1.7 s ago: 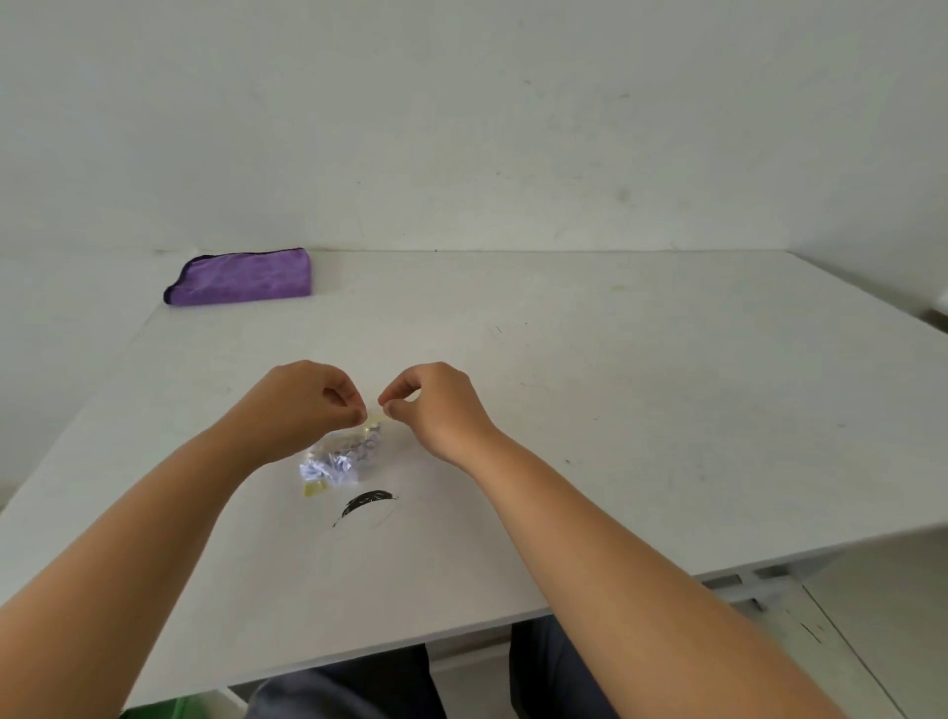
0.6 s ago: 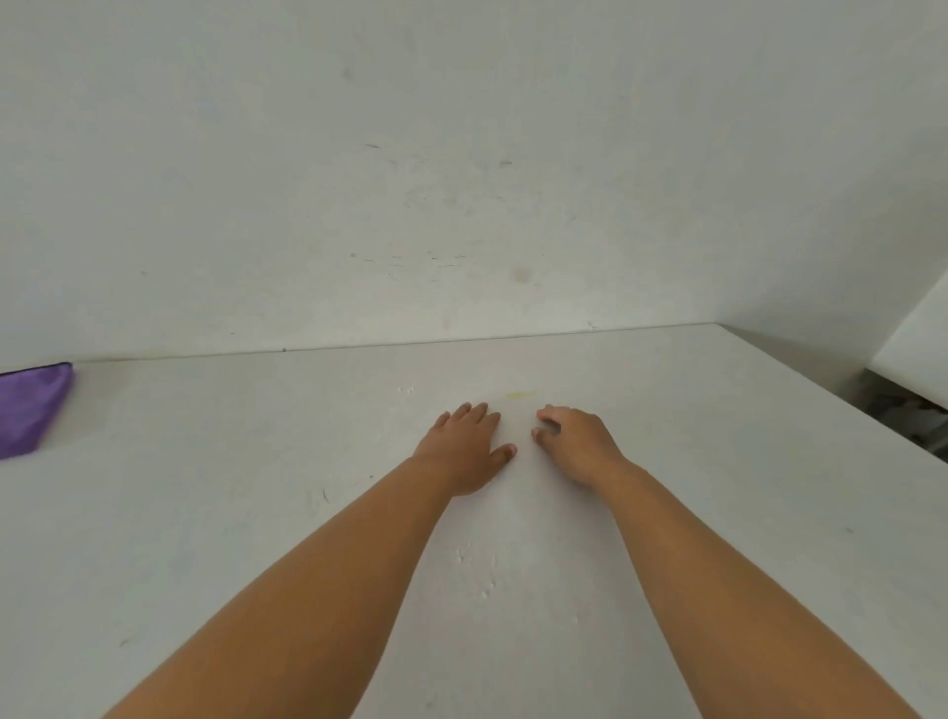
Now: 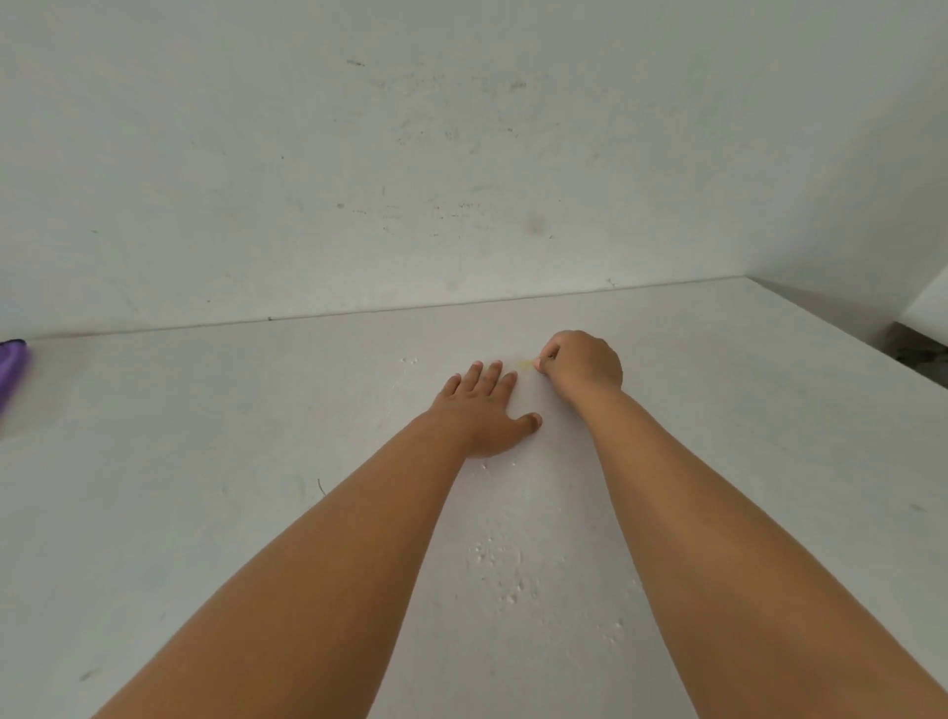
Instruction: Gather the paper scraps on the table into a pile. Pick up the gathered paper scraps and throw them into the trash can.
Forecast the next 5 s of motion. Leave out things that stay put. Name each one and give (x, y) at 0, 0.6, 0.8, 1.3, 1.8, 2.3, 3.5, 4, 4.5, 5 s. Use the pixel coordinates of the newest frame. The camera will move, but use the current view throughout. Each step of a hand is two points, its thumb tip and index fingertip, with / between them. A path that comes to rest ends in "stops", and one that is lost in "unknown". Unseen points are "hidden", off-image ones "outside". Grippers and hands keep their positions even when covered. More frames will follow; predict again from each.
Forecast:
small yellow paper scrap: (529, 363) (547, 357) (556, 366) (457, 529) hidden hidden hidden hidden hidden hidden
left hand: (535, 414)/(511, 366) (534, 411)/(509, 363) (522, 411)/(506, 370) (414, 504)/(425, 476) outside outside outside outside outside outside
right hand: (539, 359)/(541, 360) (572, 356)/(562, 366) (564, 355)/(555, 362) (484, 495)/(478, 509) outside outside outside outside outside outside

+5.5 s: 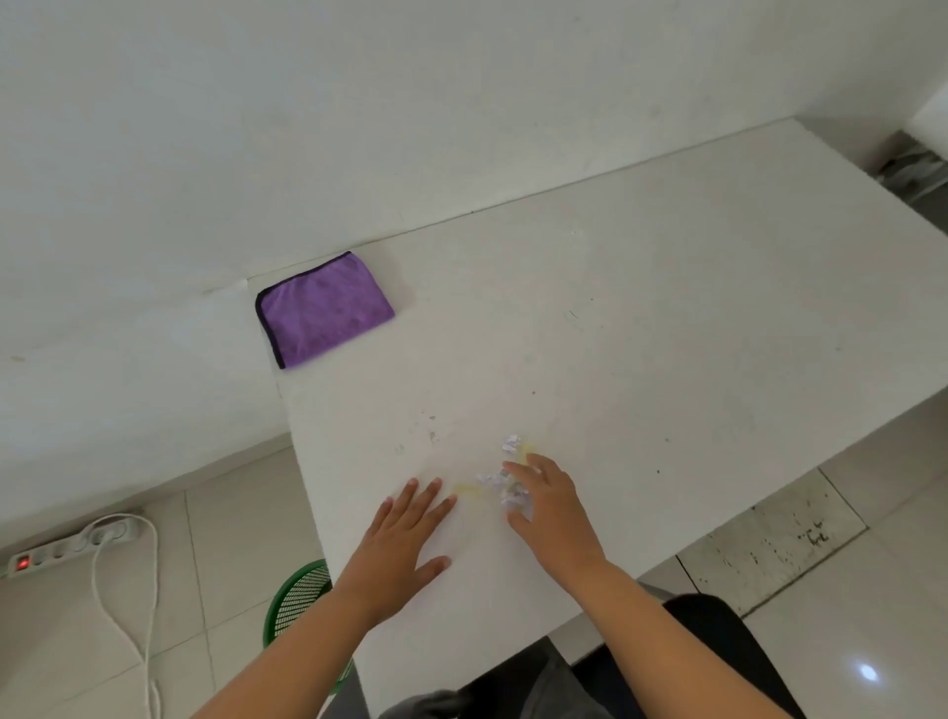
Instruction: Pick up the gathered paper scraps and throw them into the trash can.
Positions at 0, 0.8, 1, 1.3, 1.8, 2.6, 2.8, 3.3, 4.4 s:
pile of paper scraps: (511, 486) (488, 505) (454, 516) (414, 515) (413, 499) (384, 503) (397, 511) (408, 515) (373, 492)
left hand: (451, 549)/(454, 487) (424, 530)/(435, 496) (415, 499)/(441, 496) (416, 495)/(436, 508) (407, 472)/(426, 481) (388, 482)/(396, 488) (402, 490)/(408, 497) (409, 495)/(429, 499) (376, 469)/(395, 469)
right hand: (509, 502)/(503, 457) (477, 512)/(474, 506) (441, 517)/(438, 513) (417, 529)/(409, 493) (523, 478)/(514, 454) (488, 508)/(470, 484) (488, 498)/(478, 486) (412, 523)/(402, 491) (445, 459)/(437, 433)

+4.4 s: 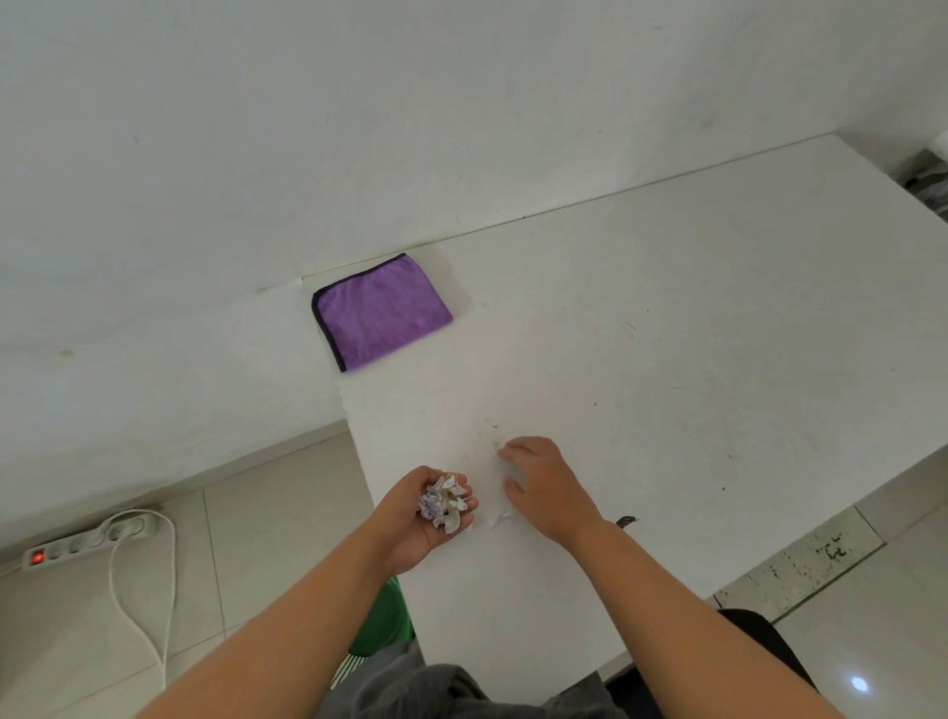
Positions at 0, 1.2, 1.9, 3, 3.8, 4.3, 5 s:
pile of paper scraps: (443, 503) (405, 529) (424, 538) (499, 521) (458, 505) (461, 518) (458, 514)
left hand: (448, 479)/(469, 480) (409, 503)/(432, 505) (430, 513)/(453, 518) (506, 500)/(525, 502) (464, 483)/(482, 483) (469, 498)/(488, 499) (465, 496)/(475, 495)
right hand: (513, 471)/(501, 443) (485, 499)/(466, 489) (516, 575)/(492, 559) (595, 511)/(582, 488) (534, 529)/(535, 498) (547, 511)/(529, 504) (474, 503)/(454, 486)

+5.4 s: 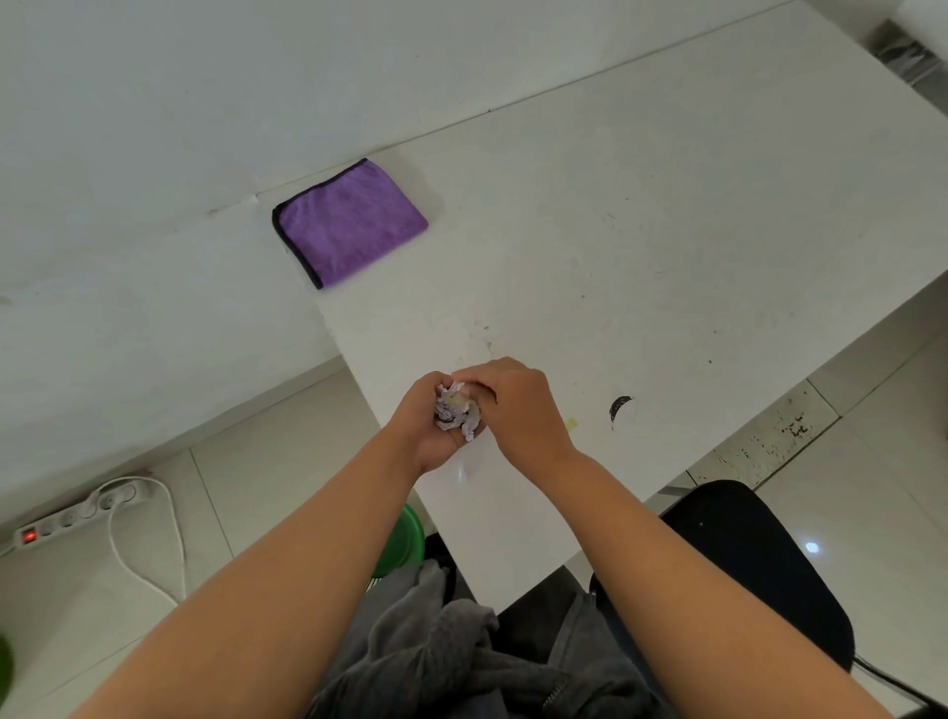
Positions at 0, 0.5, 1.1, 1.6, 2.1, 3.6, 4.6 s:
pile of paper scraps: (458, 408) (429, 410) (443, 423) (465, 435) (476, 433) (353, 528) (332, 587)
left hand: (462, 393)/(473, 388) (434, 392)/(448, 384) (448, 403)/(462, 396) (473, 417)/(487, 412) (483, 415)/(500, 411) (358, 518)/(369, 505) (334, 572)/(343, 568)
right hand: (474, 380)/(452, 374) (470, 468)/(465, 446) (582, 421)/(579, 416) (580, 423)/(565, 417) (589, 418)/(585, 406) (383, 536)/(368, 526) (356, 584)/(350, 574)

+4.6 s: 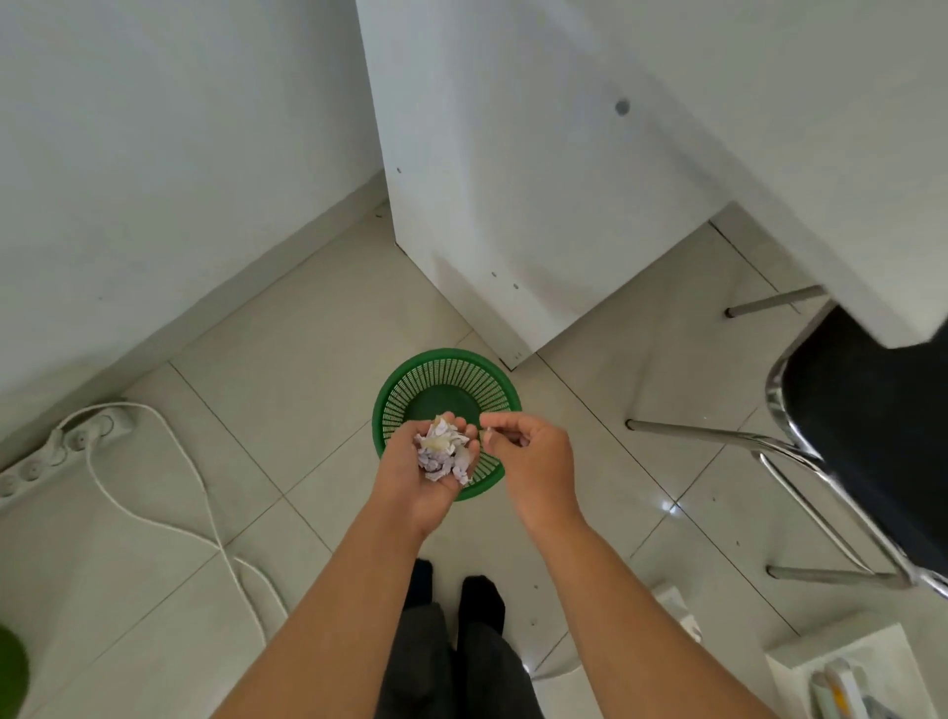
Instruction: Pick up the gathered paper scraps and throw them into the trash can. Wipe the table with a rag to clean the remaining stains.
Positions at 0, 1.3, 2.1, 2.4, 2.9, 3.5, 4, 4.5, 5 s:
pile of paper scraps: (443, 449) (447, 427) (447, 427) (447, 427) hidden hidden hidden hidden hidden
left hand: (444, 427)/(459, 416) (426, 452)/(438, 415) unknown

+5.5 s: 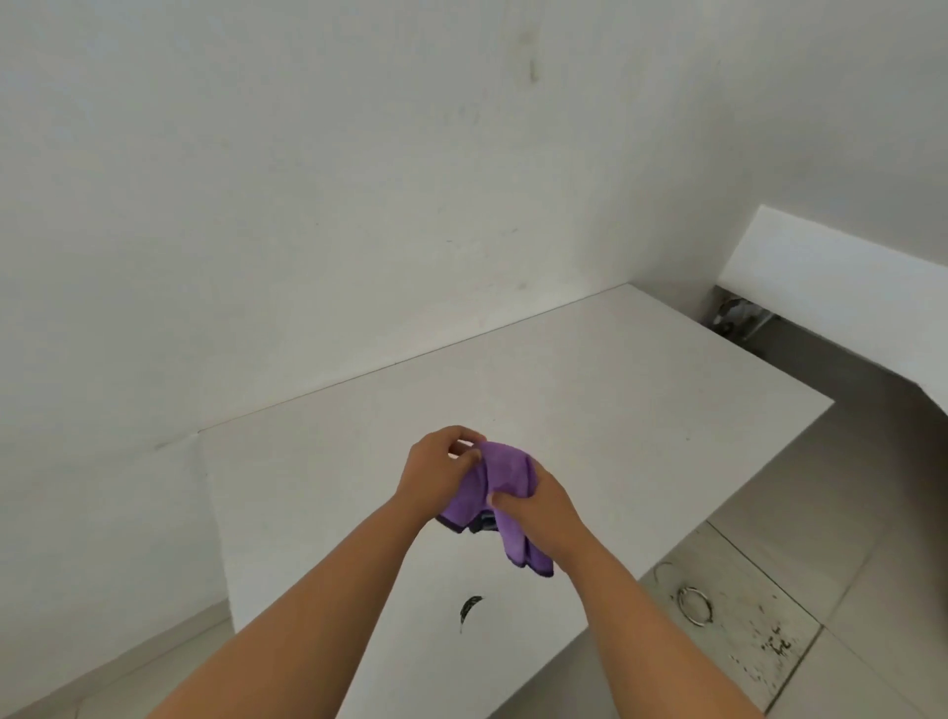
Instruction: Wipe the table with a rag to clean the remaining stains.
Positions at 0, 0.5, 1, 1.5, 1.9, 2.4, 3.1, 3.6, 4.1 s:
purple rag with black trim: (499, 489) (524, 472) (562, 395) (583, 369) (613, 376) (541, 330) (497, 357) (474, 372) (578, 368)
left hand: (473, 451)/(485, 446) (503, 440)/(504, 426) (538, 382)/(532, 377) (560, 355)/(545, 346) (520, 363)/(517, 349) (505, 360)/(498, 342) (444, 390)/(430, 380) (449, 391)/(437, 380) (471, 399)/(450, 381)
right hand: (493, 495)/(493, 466) (515, 459)/(526, 456) (565, 387)/(565, 371) (586, 372)/(582, 349) (598, 380)/(611, 382) (536, 333)/(534, 322) (492, 364)/(487, 347) (481, 381)/(466, 365) (584, 377)/(572, 365)

